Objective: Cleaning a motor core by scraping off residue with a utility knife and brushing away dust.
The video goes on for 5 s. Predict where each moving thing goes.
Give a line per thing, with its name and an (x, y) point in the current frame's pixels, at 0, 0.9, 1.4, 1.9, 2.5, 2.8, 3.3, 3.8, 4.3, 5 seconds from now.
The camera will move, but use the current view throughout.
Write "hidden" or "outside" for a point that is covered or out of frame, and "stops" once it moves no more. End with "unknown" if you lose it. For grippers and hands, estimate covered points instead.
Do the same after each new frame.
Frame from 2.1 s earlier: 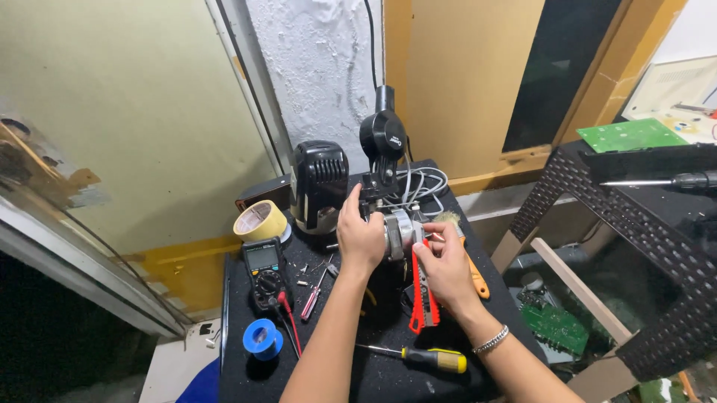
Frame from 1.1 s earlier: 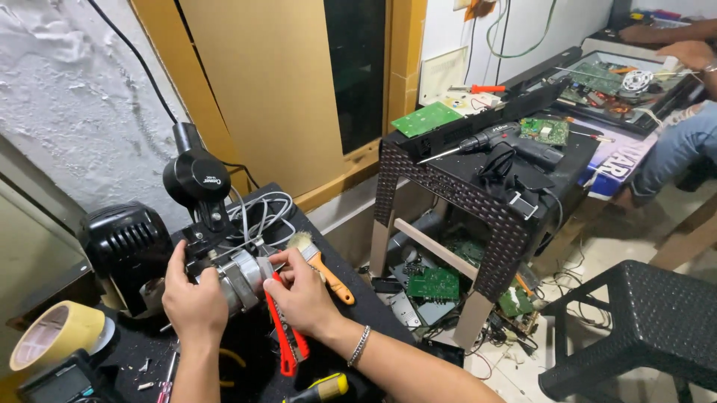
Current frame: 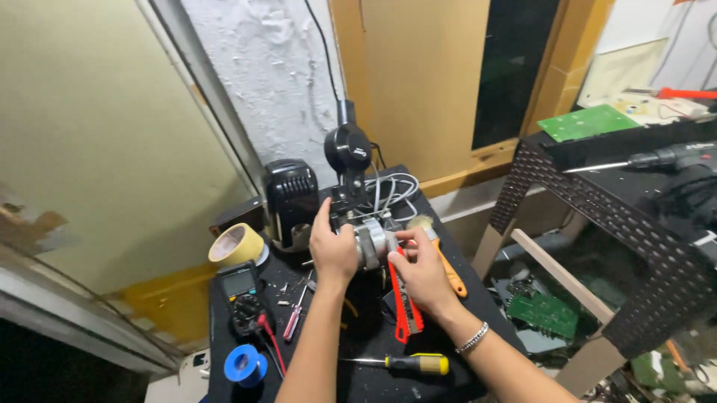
red utility knife: (402, 292) (400, 292) (397, 295) (392, 291) (386, 289) (391, 290) (396, 292) stops

